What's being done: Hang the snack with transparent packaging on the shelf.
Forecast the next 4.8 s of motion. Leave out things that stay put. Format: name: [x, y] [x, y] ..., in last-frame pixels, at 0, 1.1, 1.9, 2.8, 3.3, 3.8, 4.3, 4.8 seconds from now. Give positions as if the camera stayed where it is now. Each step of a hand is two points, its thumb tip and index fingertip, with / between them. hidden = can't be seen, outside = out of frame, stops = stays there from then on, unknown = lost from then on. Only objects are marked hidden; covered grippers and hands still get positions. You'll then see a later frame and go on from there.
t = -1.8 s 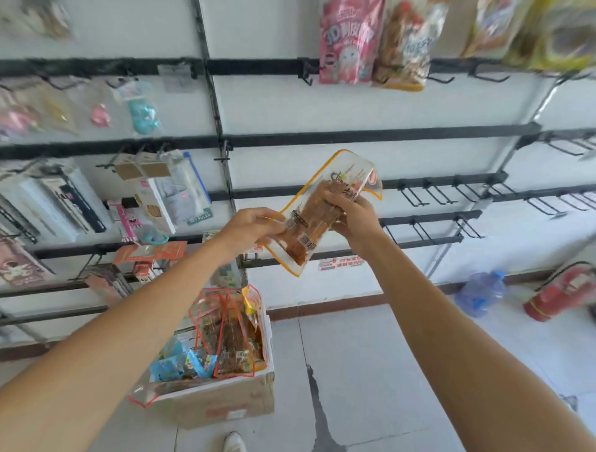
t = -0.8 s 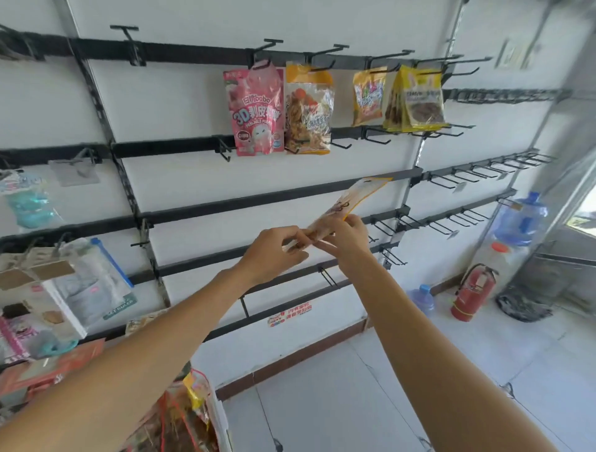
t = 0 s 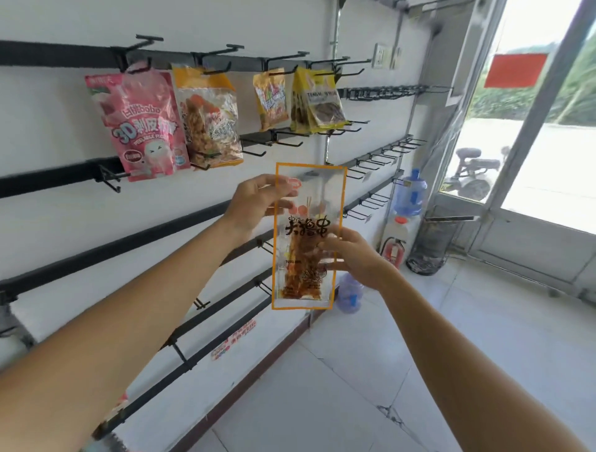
orange-edged clear snack packet: [308, 238] [331, 183] [255, 172] [218, 216] [215, 214] [205, 210] [194, 205] [201, 211]
left hand: [294, 186]/[292, 186] [324, 135]/[323, 135] [251, 123]/[249, 117] [199, 207]/[197, 173] [194, 210]/[199, 177] [196, 214]/[196, 185] [197, 252]/[199, 228] [182, 327]/[169, 305]
right hand: [321, 242]/[316, 239] [347, 133]/[344, 136] [263, 111]/[261, 113] [218, 166]/[215, 171] [217, 169]/[214, 172] [207, 168]/[220, 170] [219, 223]/[213, 214] [199, 301]/[187, 285]

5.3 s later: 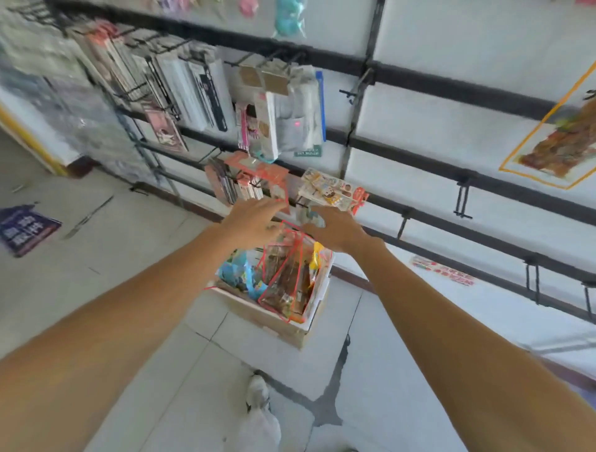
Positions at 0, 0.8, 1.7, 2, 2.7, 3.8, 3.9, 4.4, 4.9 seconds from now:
red-edged clear snack packet: [277, 259] [271, 254] [269, 242] [263, 215] [349, 204] outside outside outside outside
left hand: [279, 226]/[286, 201] [247, 255]/[253, 240] [241, 241]/[246, 229] [253, 219]/[257, 206] [369, 148]/[374, 145] outside outside outside outside
right hand: [295, 222]/[309, 209] [262, 253]/[277, 251] [273, 241]/[269, 232] [280, 217]/[274, 210] [397, 193]/[387, 187] outside outside outside outside

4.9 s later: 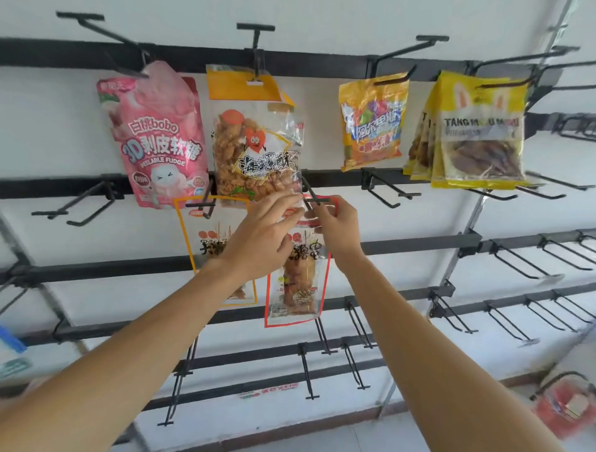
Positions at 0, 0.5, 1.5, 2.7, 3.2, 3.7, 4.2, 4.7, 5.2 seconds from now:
red-edged clear snack packet: [300, 263] [302, 245] [307, 227] stops
left hand: [286, 232]/[298, 209] [292, 239]/[295, 211] [148, 445]/[164, 389] outside outside outside outside outside outside
right hand: [317, 203]/[315, 203] [317, 219]/[324, 211] [198, 419]/[212, 367] outside outside outside outside outside outside

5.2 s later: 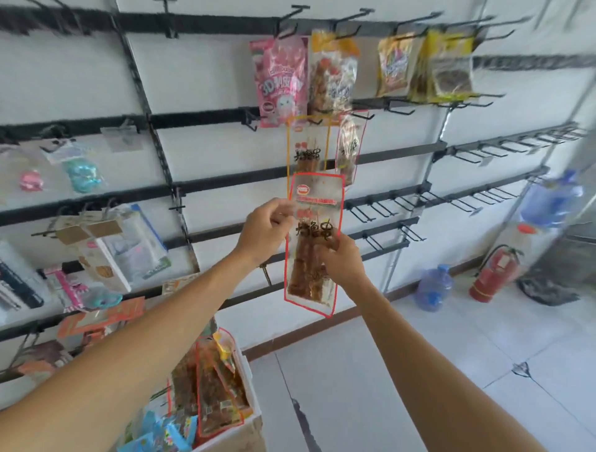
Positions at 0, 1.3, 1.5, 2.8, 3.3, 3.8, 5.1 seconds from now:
red-edged clear snack packet: [314, 244] [372, 171] [374, 151] [351, 151] stops
red-edged clear snack packet: [184, 384] hidden hidden hidden hidden hidden [187, 367]
left hand: [294, 216]/[298, 206] [364, 133]/[364, 123] [355, 135]/[361, 106] [348, 167]/[352, 144] [337, 234]/[332, 215] [268, 321]/[248, 304] [162, 387]/[163, 375]
right hand: [322, 251]/[313, 242] [385, 129]/[383, 132] [386, 117]/[384, 119] [362, 162]/[359, 147] [353, 223]/[344, 210] [282, 299]/[266, 280] [181, 380]/[182, 375]

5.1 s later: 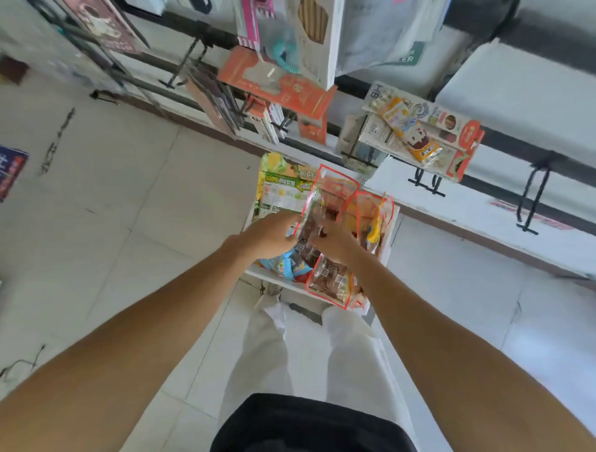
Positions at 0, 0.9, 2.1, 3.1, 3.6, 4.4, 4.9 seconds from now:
red-edged clear snack packet: [324, 212] [328, 195] outside outside outside hidden outside
left hand: [292, 234]/[299, 216] [269, 218]/[282, 205] unknown
right hand: [312, 238]/[316, 226] [325, 221]/[330, 204] outside unknown

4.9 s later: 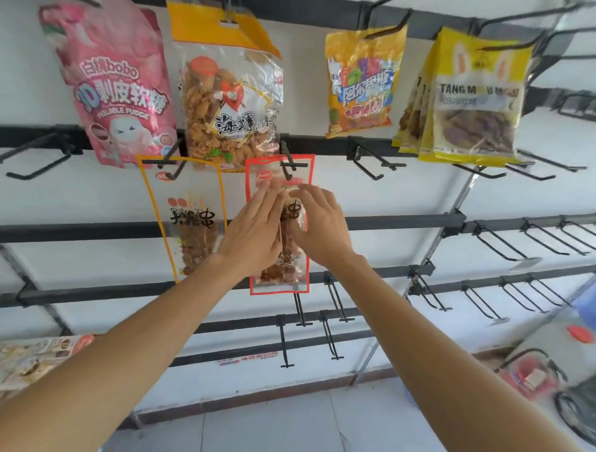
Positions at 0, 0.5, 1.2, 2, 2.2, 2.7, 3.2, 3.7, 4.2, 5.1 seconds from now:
red-edged clear snack packet: [281, 228] [289, 221] [284, 241] stops
red-edged clear snack packet: outside outside outside outside outside outside outside outside outside [213, 428]
left hand: [275, 235]/[276, 191] [235, 299]/[255, 265] outside outside outside outside outside outside outside [143, 361]/[174, 331]
right hand: [293, 219]/[292, 195] [283, 274]/[282, 258] outside/[46, 421] outside outside outside outside outside unknown

